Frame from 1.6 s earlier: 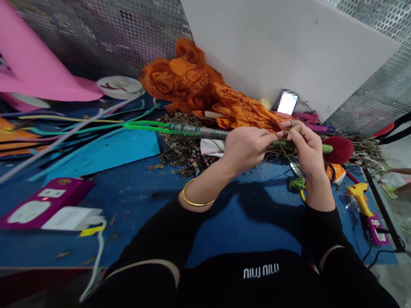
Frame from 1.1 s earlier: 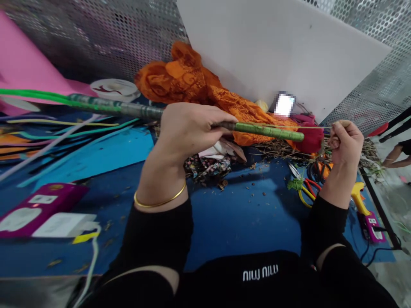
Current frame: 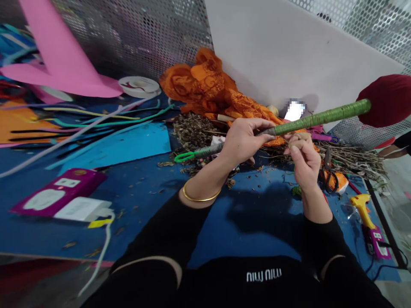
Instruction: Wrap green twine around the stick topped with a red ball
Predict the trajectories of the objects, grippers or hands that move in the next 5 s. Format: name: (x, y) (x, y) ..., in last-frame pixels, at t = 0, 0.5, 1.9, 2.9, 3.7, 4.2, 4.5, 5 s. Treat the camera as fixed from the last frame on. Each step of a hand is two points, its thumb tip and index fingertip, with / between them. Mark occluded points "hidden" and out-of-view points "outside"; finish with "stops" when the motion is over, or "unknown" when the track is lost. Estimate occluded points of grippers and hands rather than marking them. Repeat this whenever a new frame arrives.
stick topped with a red ball: (270, 132) (275, 139) (275, 149) (268, 142) (254, 132) (268, 135) (269, 134) (276, 143)
green twine: (294, 141) (291, 147) (301, 139) (306, 137) (336, 138) (288, 151) (291, 146) (294, 150)
left hand: (273, 137)/(277, 130) (278, 144)/(282, 138) (276, 152)/(281, 147) (271, 145)/(277, 139) (260, 139)/(263, 132) (273, 141)/(276, 133) (277, 140)/(277, 133) (279, 146)/(285, 138)
right hand: (290, 147)/(284, 156) (294, 147)/(286, 159) (303, 139)/(295, 143) (315, 133)/(310, 142) (334, 134)/(334, 135) (283, 143)/(280, 154) (296, 155)/(284, 162) (300, 146)/(289, 160)

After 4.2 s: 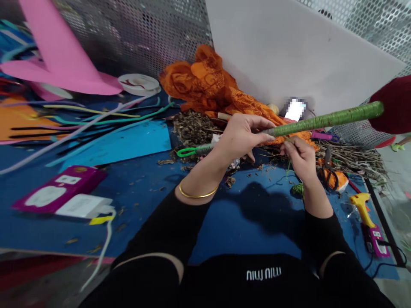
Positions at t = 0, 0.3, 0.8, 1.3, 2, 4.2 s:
stick topped with a red ball: (268, 133) (270, 132) (276, 141) (271, 137) (272, 145) (265, 134)
green twine: (288, 150) (292, 144) (295, 148) (299, 143) (298, 133) (302, 150)
left hand: (274, 139)/(276, 131) (277, 138)/(278, 132) (279, 144)/(285, 137) (275, 140)/(279, 135) (276, 147)/(280, 140) (270, 139)/(275, 132)
right hand: (283, 142)/(280, 152) (297, 153)/(284, 160) (300, 144)/(289, 158) (302, 148)/(289, 159) (299, 139)/(289, 144) (300, 136)/(296, 134)

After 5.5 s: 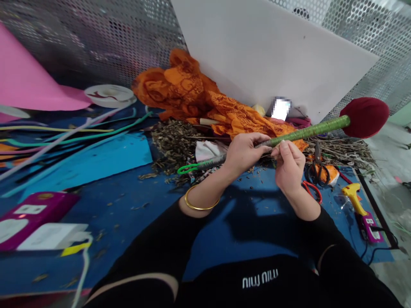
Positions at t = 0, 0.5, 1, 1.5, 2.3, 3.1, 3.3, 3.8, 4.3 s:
stick topped with a red ball: (266, 144) (260, 142) (260, 146) (261, 148) (258, 144) (239, 137) (252, 138) (251, 136) (263, 145)
green twine: (280, 145) (285, 139) (281, 137) (277, 133) (285, 134) (314, 154) (302, 138) (268, 146) (281, 156)
left hand: (267, 148)/(273, 143) (265, 146)/(266, 141) (265, 150)/(265, 143) (265, 151)/(264, 145) (260, 148)/(266, 140) (246, 142)/(250, 135) (258, 145)/(262, 136) (259, 141)/(260, 131) (266, 149)/(268, 142)
right hand: (282, 140)/(274, 157) (286, 139)/(280, 151) (282, 141)/(275, 153) (277, 137)/(270, 146) (291, 131)/(288, 142) (320, 128)/(323, 135) (303, 130)/(302, 126) (264, 147)/(262, 159) (284, 155)/(271, 166)

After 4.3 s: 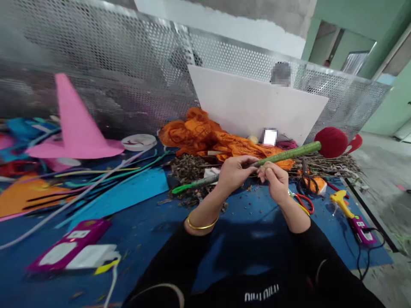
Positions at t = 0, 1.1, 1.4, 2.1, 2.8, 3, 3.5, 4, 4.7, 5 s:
stick topped with a red ball: (254, 164) (248, 191) (253, 178) (254, 163) (256, 162) (257, 162) (259, 166) (264, 172) stops
green twine: (265, 169) (253, 202) (257, 185) (276, 167) (284, 163) (276, 169) (265, 181) (282, 165) (283, 160) (281, 161)
left hand: (257, 167)/(259, 162) (251, 195)/(257, 183) (256, 180)/(261, 172) (259, 165)/(259, 158) (261, 165)/(263, 157) (262, 164)/(264, 157) (261, 168)/(265, 162) (272, 176)/(269, 168) (272, 177)/(275, 169) (271, 176)/(273, 173)
right hand: (266, 167)/(260, 178) (249, 205)/(251, 214) (256, 183)/(255, 193) (276, 169)/(271, 176) (287, 160)/(281, 170) (276, 172)/(273, 181) (265, 186)/(263, 193) (285, 166)/(279, 174) (282, 163)/(279, 171) (281, 163)/(277, 170)

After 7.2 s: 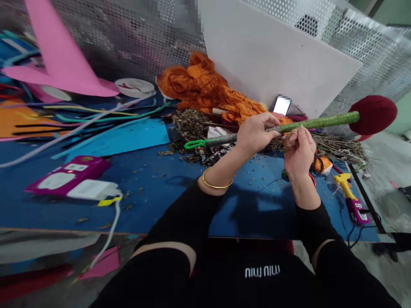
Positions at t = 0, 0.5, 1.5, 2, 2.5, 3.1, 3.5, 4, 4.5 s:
stick topped with a red ball: (271, 130) (268, 129) (271, 137) (246, 121) (252, 121) (269, 121) (274, 128) (274, 132) (270, 131)
green twine: (297, 129) (298, 126) (296, 123) (331, 127) (321, 133) (282, 133) (290, 130) (293, 129) (298, 124)
left hand: (276, 134)/(278, 126) (272, 132)/(274, 127) (279, 140)/(284, 135) (255, 125)/(262, 119) (256, 126)/(261, 119) (271, 128)/(275, 121) (275, 133)/(279, 125) (277, 135)/(282, 129) (273, 135)/(277, 128)
right hand: (303, 124)/(293, 141) (300, 127)/(288, 138) (296, 124)/(289, 137) (350, 126)/(345, 136) (317, 132)/(319, 135) (280, 132)/(275, 144) (297, 126)/(285, 139) (297, 123)/(287, 138) (299, 126)/(289, 135)

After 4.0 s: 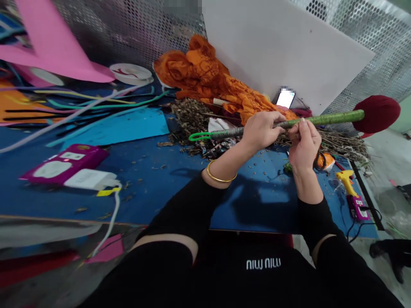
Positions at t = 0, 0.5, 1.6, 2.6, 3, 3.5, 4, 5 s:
stick topped with a red ball: (277, 126) (273, 124) (269, 126) (256, 122) (268, 116) (270, 117) (273, 121) (274, 129)
green twine: (299, 122) (305, 117) (302, 119) (286, 125) (280, 127) (290, 124) (298, 123) (298, 116)
left hand: (281, 129)/(286, 123) (277, 128)/(281, 122) (276, 131)/(283, 125) (260, 128)/(269, 122) (272, 123)/(278, 114) (272, 123)/(280, 116) (276, 124)/(281, 119) (277, 132)/(289, 125)
right hand: (304, 116)/(292, 133) (307, 119)/(294, 129) (308, 117)/(302, 127) unknown

